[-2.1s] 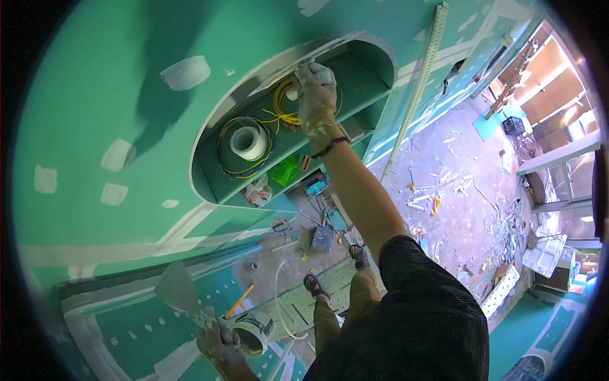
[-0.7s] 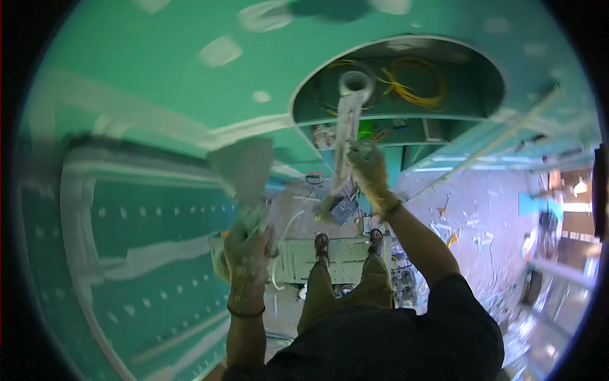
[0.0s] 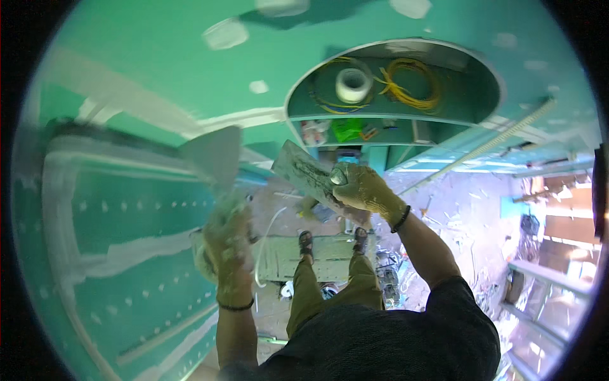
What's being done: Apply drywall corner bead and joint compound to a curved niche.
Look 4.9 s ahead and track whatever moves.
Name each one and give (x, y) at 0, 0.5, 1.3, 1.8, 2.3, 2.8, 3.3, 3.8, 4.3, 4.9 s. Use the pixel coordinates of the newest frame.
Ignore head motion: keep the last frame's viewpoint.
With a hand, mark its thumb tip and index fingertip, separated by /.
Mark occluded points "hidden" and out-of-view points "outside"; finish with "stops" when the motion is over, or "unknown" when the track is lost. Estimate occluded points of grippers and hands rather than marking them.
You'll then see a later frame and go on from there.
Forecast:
rectangular steel plastering trowel: (319, 183) (386, 56) (346, 59) (351, 75) (354, 172) (267, 189) (323, 171) (314, 109) (317, 96) (325, 85)
wide triangular putty knife: (217, 164) (212, 216) (237, 223) (243, 219) (231, 195) (225, 202) (210, 204) (228, 236) stops
left hand: (241, 208)/(243, 211) (235, 249)/(237, 248) (257, 253)/(256, 247) (261, 251)/(258, 242) (252, 233)/(251, 228) (246, 237)/(247, 234) (230, 236)/(228, 232) (244, 259)/(245, 256) (247, 261)/(247, 256) (250, 260)/(250, 254)
right hand: (337, 183)/(337, 172) (375, 71)/(382, 65) (351, 75)/(356, 68) (357, 88)/(350, 79) (358, 166)/(359, 166) (289, 181)/(300, 185) (328, 171)/(333, 171) (323, 123)/(317, 112) (323, 115)/(318, 104) (330, 104)/(327, 94)

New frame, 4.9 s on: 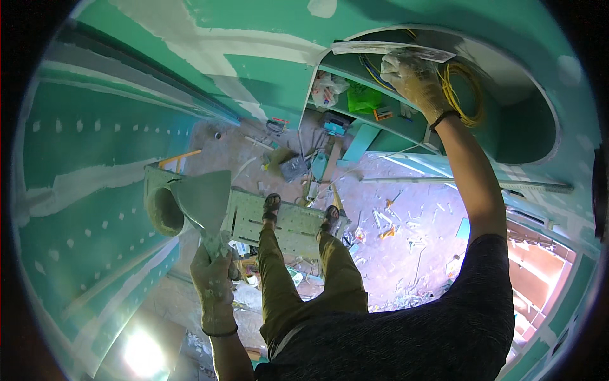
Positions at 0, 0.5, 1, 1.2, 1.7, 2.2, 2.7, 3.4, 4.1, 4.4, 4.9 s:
rectangular steel plastering trowel: (393, 50) (351, 140) (332, 177) (398, 92) (400, 42) (438, 43) (452, 158) (384, 258) (435, 315) (448, 336) (433, 270)
wide triangular putty knife: (207, 205) (223, 185) (210, 187) (203, 193) (219, 208) (230, 202) (272, 201) (479, 237) (240, 174) (138, 117) (167, 236)
left hand: (227, 248)/(227, 236) (242, 239)/(240, 226) (235, 240)/(231, 227) (230, 241)/(226, 232) (242, 249)/(239, 244) (254, 245)/(250, 236) (284, 260)/(280, 251) (391, 294)/(423, 267) (192, 168)/(213, 152) (192, 187)/(182, 162) (179, 246)/(171, 230)
right hand: (389, 74)/(390, 61) (380, 160)/(374, 153) (355, 186)/(357, 179) (398, 123)/(400, 111) (396, 73)/(395, 56) (433, 68)/(436, 54) (458, 168)/(468, 160) (394, 262)/(368, 251) (425, 309)/(408, 305) (445, 328)/(438, 326) (429, 263)/(410, 260)

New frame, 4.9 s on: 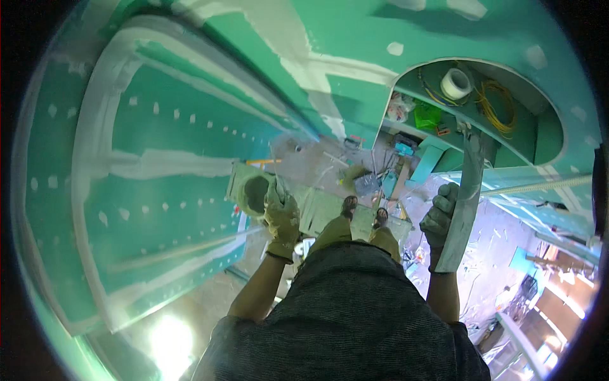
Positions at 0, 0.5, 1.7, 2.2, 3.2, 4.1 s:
rectangular steel plastering trowel: (466, 198) (459, 188) (266, 138) (255, 179) (256, 202) (249, 190)
wide triangular putty knife: (279, 187) (282, 286) (241, 206) (217, 205) (217, 205) (238, 223)
left hand: (287, 195)/(282, 183) (288, 287)/(294, 296) (257, 231)/(275, 231) (235, 226)/(247, 232) (243, 222)/(246, 222) (259, 241)/(261, 242)
right hand: (464, 195)/(451, 190) (460, 184)/(444, 183) (286, 147)/(270, 149) (276, 157)/(268, 151) (258, 193)/(262, 189) (251, 192)/(254, 193)

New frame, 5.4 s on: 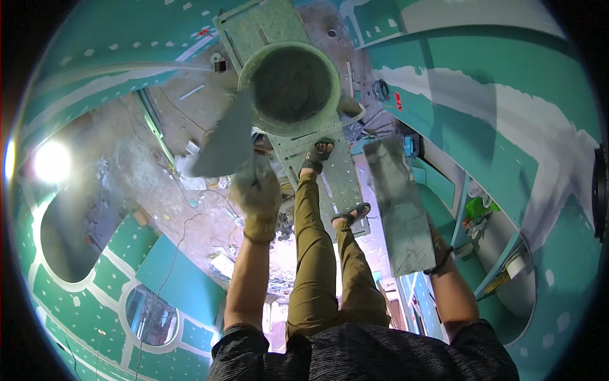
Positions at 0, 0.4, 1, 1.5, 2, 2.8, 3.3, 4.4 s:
rectangular steel plastering trowel: (398, 205) (392, 138) (293, 51) (337, 79) stops
wide triangular putty knife: (231, 143) (222, 108) (260, 60) (290, 64) (290, 64) (290, 64) (290, 64) hidden
white flexible notched corner bead: (309, 134) (309, 134) (309, 134) (309, 134) (328, 120) (455, 250) (463, 319) (490, 369)
left hand: (265, 159)/(258, 147) (238, 137)/(230, 133) (246, 85)/(237, 71) (237, 207)/(221, 198) (249, 293)/(241, 292) (319, 264)/(313, 243) (395, 338)/(411, 328) (496, 354)/(509, 330)
right hand: (420, 203)/(404, 201) (406, 134)/(401, 132) (320, 61)/(323, 45) (371, 135)/(368, 141) (325, 125)/(322, 126) (401, 220)/(395, 214) (452, 326)/(445, 315) (470, 350)/(474, 346)

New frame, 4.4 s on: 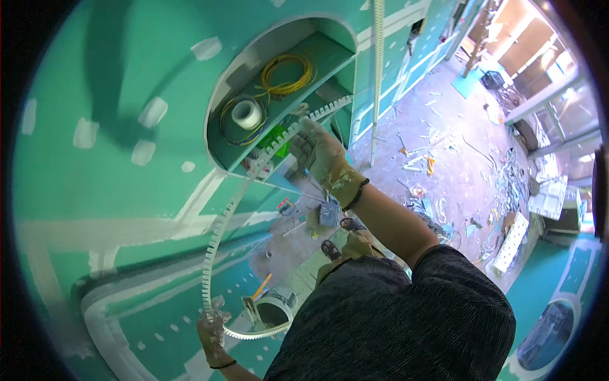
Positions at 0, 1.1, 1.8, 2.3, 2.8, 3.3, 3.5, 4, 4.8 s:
white flexible notched corner bead: (224, 221) (325, 269) (319, 254) (275, 146) (275, 69) (279, 59) (274, 60) (263, 66) (243, 71)
left hand: (217, 315)/(214, 304) (251, 302)/(248, 292) (233, 309)/(228, 300) (214, 255)/(206, 242) (210, 160)/(201, 159) (217, 140)/(204, 139) (216, 140)/(204, 138) (221, 130)/(206, 132) (220, 121)/(210, 120)
right hand: (307, 124)/(300, 122) (413, 219)/(408, 223) (421, 174)/(417, 177) (368, 85)/(363, 88) (347, 53)/(341, 55) (349, 50)/(345, 52) (350, 49)/(346, 52) (356, 55)/(352, 58) (355, 55)/(349, 57)

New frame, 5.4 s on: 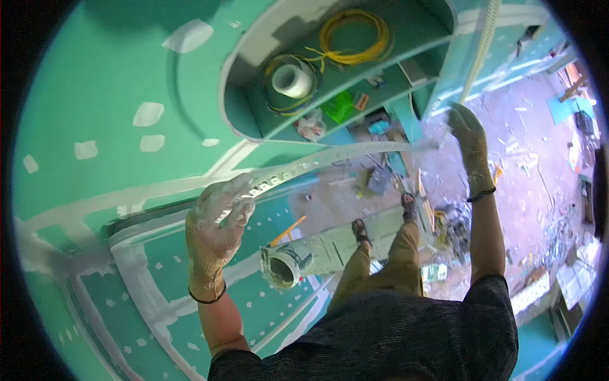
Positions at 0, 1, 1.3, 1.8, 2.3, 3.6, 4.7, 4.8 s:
white flexible notched corner bead: (281, 173) (250, 229) (251, 224) (248, 212) (253, 157) (300, 50) (309, 30) (307, 30)
left hand: (252, 203)/(244, 178) (240, 243)/(234, 222) (236, 244)/(229, 219) (222, 244)/(213, 226) (200, 240)/(189, 218) (225, 162)/(218, 145) (239, 142)/(233, 129) (241, 140)/(234, 127)
right hand: (456, 116)/(452, 109) (307, 222)/(295, 211) (334, 207)/(323, 189) (421, 166)/(414, 171) (430, 129)/(403, 129) (442, 11)/(427, 11) (445, 2)/(430, 4) (446, 1)/(431, 3)

